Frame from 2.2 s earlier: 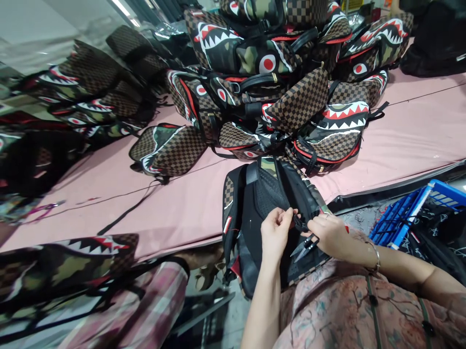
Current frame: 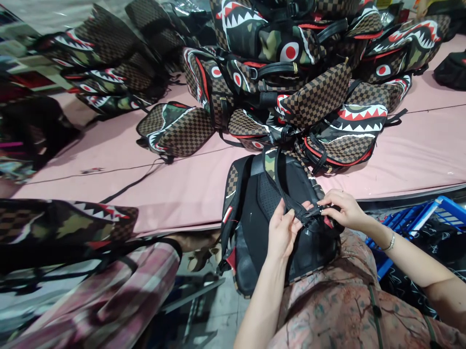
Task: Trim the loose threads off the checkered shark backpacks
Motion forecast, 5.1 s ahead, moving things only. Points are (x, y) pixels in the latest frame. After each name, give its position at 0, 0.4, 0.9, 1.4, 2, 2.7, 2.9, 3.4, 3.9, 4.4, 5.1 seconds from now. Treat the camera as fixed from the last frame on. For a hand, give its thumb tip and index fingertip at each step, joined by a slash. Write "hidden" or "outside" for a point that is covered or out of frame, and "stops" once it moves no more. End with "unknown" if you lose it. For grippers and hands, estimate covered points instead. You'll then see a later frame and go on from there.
checkered shark backpack: (278, 217) (280, 218) (276, 219) (276, 222) (278, 198) (277, 215) (280, 219) (282, 216) (284, 215) stops
small thread snips: (317, 209) (313, 214) (330, 233) (324, 220) (320, 217) (328, 208) (338, 203) (338, 209) (331, 214) (331, 212) (327, 211)
left hand: (297, 208)/(290, 197) (298, 208)/(290, 197) (296, 207)/(289, 200) (306, 206)/(297, 200) (299, 201)/(267, 184) (320, 218)/(314, 211) (320, 217)/(318, 215) (308, 219)/(307, 218) (310, 219)/(312, 217) (311, 218)/(313, 219) (314, 217)/(315, 217)
right hand: (321, 211)/(319, 208) (318, 212)/(316, 212) (319, 231)/(323, 230) (320, 219)/(311, 215) (315, 215)/(314, 217) (315, 207)/(318, 210) (318, 208)/(322, 212) (328, 211)/(332, 212) (331, 217)/(330, 215) (332, 214)/(333, 217) (333, 215)/(337, 213)

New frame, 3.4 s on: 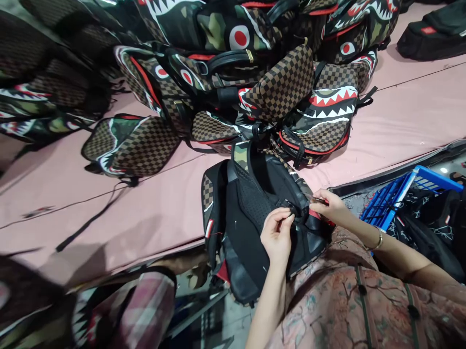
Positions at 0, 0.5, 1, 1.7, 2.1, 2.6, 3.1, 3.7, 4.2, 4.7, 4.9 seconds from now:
small thread snips: (319, 201) (313, 207) (312, 206) (308, 206) (312, 205) (313, 198) (302, 223) (300, 241) (301, 245) (299, 250) (301, 246)
left hand: (291, 217)/(290, 217) (292, 217)/(294, 215) (294, 216)/(295, 217) (295, 214)/(296, 214) (297, 213)/(299, 214) (292, 213)/(289, 211) (283, 218)/(280, 217) (286, 225)/(286, 225) (290, 230)/(282, 227) (289, 231)/(293, 233) (286, 227)/(289, 232)
right hand: (310, 205)/(314, 204) (313, 210)/(312, 208) (313, 208)/(315, 210) (313, 209)/(318, 205) (323, 203)/(321, 206) (312, 201)/(312, 199) (298, 230)/(296, 222) (304, 226)/(302, 231) (305, 231)/(302, 235) (304, 231)/(300, 237) (306, 230)/(305, 236)

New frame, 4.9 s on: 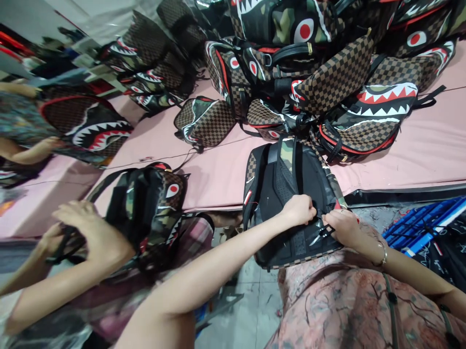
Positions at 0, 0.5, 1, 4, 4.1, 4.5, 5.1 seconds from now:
checkered shark backpack: (293, 202) (293, 202) (293, 203) (308, 162) (299, 182) (294, 205) (298, 204)
small thread snips: (322, 234) (349, 222) (353, 205) (355, 205) (347, 208) (357, 194) (365, 197)
left hand: (311, 213)/(313, 217) (320, 203)/(327, 210) (334, 211)/(330, 205) unknown
right hand: (329, 220)/(327, 226) (341, 216)/(337, 214) (350, 206)/(346, 206) (342, 209)/(342, 210) (345, 219)/(351, 221) (363, 201)/(360, 194) (363, 202)/(360, 197)

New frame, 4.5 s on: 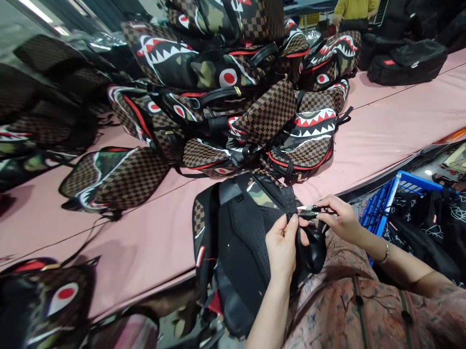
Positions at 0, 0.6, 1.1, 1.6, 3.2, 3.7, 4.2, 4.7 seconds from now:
checkered shark backpack: (253, 247) (258, 243) (261, 239) (265, 211) (251, 256) (255, 265) (254, 257) (258, 254)
small thread snips: (313, 210) (320, 211) (329, 191) (349, 188) (329, 217) (287, 247) (288, 253) (289, 257)
left hand: (299, 216)/(302, 216) (312, 217)/(314, 223) (319, 216)/(315, 208) (336, 199)/(330, 195) unknown
right hand: (319, 215)/(316, 209) (319, 216)/(316, 212) (315, 197)/(322, 205) (353, 190)/(349, 188) (333, 224)/(329, 221) (288, 250)/(286, 244) (290, 253)/(289, 250) (291, 254)/(290, 250)

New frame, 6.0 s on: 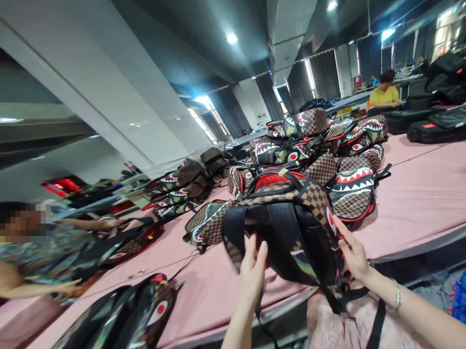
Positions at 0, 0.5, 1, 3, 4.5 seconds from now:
checkered shark backpack: (285, 229) (292, 244) (289, 243) (303, 235) (298, 243)
small thread snips: (342, 238) (327, 187) (324, 185) (330, 217) (344, 225)
left hand: (262, 240)/(257, 230) (287, 220)/(286, 219) (281, 244)/(280, 234) (288, 203)/(288, 203) (303, 237)/(304, 229)
right hand: (340, 240)/(335, 221) (322, 182)/(317, 189) (318, 180)/(320, 191) (329, 223)/(327, 219) (343, 229)/(338, 222)

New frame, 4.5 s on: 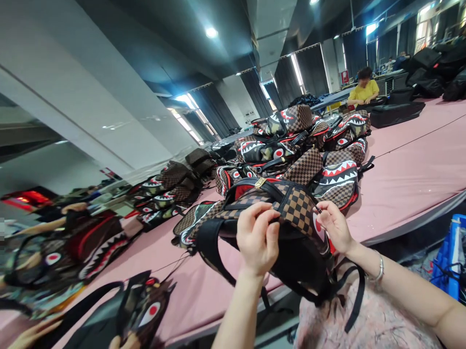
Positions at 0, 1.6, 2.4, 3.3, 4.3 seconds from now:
checkered shark backpack: (273, 233) (263, 231) (268, 231) (264, 231) (272, 232)
small thread snips: (318, 213) (318, 231) hidden (321, 248) hidden
left hand: (274, 226)/(277, 219) (296, 251)/(299, 246) (296, 242)/(296, 247) (297, 243)/(297, 247) (303, 260)/(306, 255)
right hand: (316, 217)/(313, 211) (310, 238)/(307, 218) unknown

